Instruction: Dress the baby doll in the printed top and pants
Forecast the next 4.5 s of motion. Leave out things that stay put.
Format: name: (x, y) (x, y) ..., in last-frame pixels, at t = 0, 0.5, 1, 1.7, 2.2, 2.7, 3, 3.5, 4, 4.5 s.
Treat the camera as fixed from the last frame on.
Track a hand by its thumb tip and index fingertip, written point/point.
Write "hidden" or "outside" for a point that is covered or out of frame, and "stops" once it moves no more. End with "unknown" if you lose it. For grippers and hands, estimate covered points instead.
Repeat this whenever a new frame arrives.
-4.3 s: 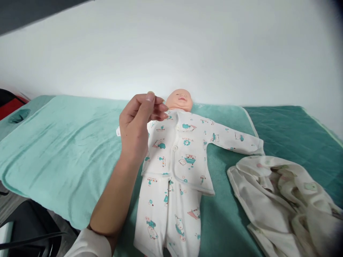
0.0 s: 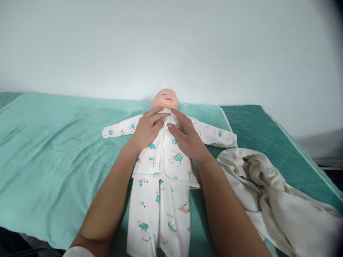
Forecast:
left hand: (162, 118)/(172, 116) (162, 122)/(167, 121) (161, 131)/(166, 127) (163, 132)/(169, 127) (161, 132)/(171, 128) (163, 134)/(171, 128) (163, 134)/(171, 128) (165, 135)/(168, 129) (165, 135)/(168, 129) (167, 136)/(166, 132)
right hand: (169, 124)/(168, 111) (177, 128)/(171, 127) (177, 143)/(168, 132) (168, 147)/(165, 130) (168, 148)/(163, 132) (167, 145)/(164, 131) (168, 145)/(165, 134) (167, 144)/(165, 130) (166, 137)/(166, 129) (166, 137)/(169, 130)

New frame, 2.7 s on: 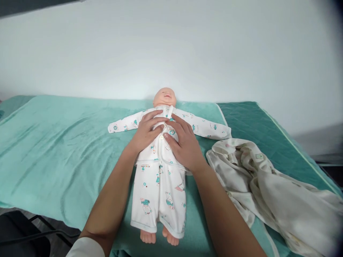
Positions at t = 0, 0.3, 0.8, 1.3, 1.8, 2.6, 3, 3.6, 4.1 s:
left hand: (163, 126)/(169, 121) (162, 126)/(169, 120) (164, 126)/(166, 121) (164, 127)/(166, 121) (165, 127)/(165, 124) (164, 129)/(164, 130) (163, 138)/(163, 139) stops
right hand: (166, 134)/(163, 123) (166, 134)/(164, 125) (166, 134)/(164, 122) (165, 128)/(165, 121) (165, 128)/(167, 123) (166, 131)/(169, 124) (168, 134)/(171, 129) (168, 137)/(167, 137) (167, 138)/(166, 140)

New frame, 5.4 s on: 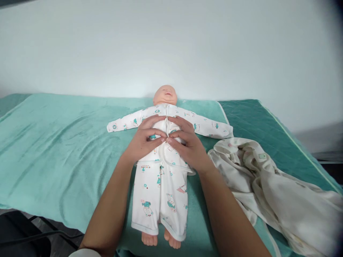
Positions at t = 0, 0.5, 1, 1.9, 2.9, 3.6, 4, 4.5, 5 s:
printed baby top: (166, 136) (168, 135) (198, 135) (193, 145) (193, 140) (138, 141) (138, 143) (141, 141) (139, 145)
baby doll: (164, 131) (164, 131) (164, 131) (164, 131) (164, 131) (164, 133) (166, 132) (173, 129) (168, 131)
left hand: (167, 138)/(168, 140) (167, 138)/(163, 139) (113, 116)/(113, 120) (138, 117)/(145, 110) (136, 118)/(144, 111) (135, 115)/(139, 113) (132, 116)/(136, 113) (128, 118)/(134, 113) (134, 119)/(138, 112)
right hand: (166, 139)/(168, 142) (176, 131)/(177, 137) (230, 122)/(227, 123) (191, 116)/(183, 110) (188, 125)/(185, 113) (142, 118)/(140, 115) (141, 121)/(138, 119) (154, 110)/(152, 108) (146, 116)/(144, 113)

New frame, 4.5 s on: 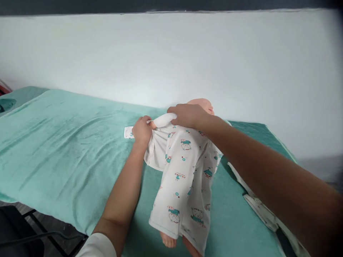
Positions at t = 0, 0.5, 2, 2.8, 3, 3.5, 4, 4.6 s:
printed baby top: (155, 148) (153, 152) (213, 155) (209, 150) (211, 151) (212, 151) (208, 149) (225, 152)
baby doll: (190, 141) (184, 142) (185, 140) (171, 136) (172, 136) (171, 136) (166, 133) (169, 138)
left hand: (146, 124)/(151, 120) (151, 127)/(155, 120) (167, 126)/(173, 118) (203, 132)/(204, 129) (207, 134)/(205, 134) (204, 132)/(206, 130) (193, 122)/(198, 119) (207, 132)/(210, 126)
right hand: (174, 121)/(171, 118) (165, 125)/(163, 123) (212, 133)/(207, 131) (220, 135)/(213, 133) (218, 134)/(212, 134) (221, 133)/(214, 135) (224, 134)/(218, 131) (243, 136)/(246, 127)

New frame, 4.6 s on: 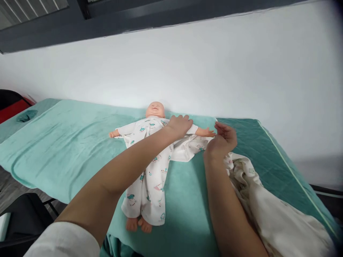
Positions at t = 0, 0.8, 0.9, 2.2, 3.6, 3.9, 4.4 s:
printed baby pants: (147, 175) (146, 168) (146, 168) (148, 177) (147, 183) (146, 177) (149, 179)
left hand: (184, 130)/(188, 125) (151, 129)/(148, 125) (152, 130)/(147, 126) (153, 136)/(146, 139) (141, 152)/(138, 145) (142, 144)/(139, 139) (142, 149)/(138, 150)
right hand: (213, 132)/(216, 124) (163, 139)/(170, 126) (162, 140)/(170, 126) (157, 145)/(164, 136) (163, 165)/(171, 156) (164, 150)/(173, 151) (169, 151)/(174, 152)

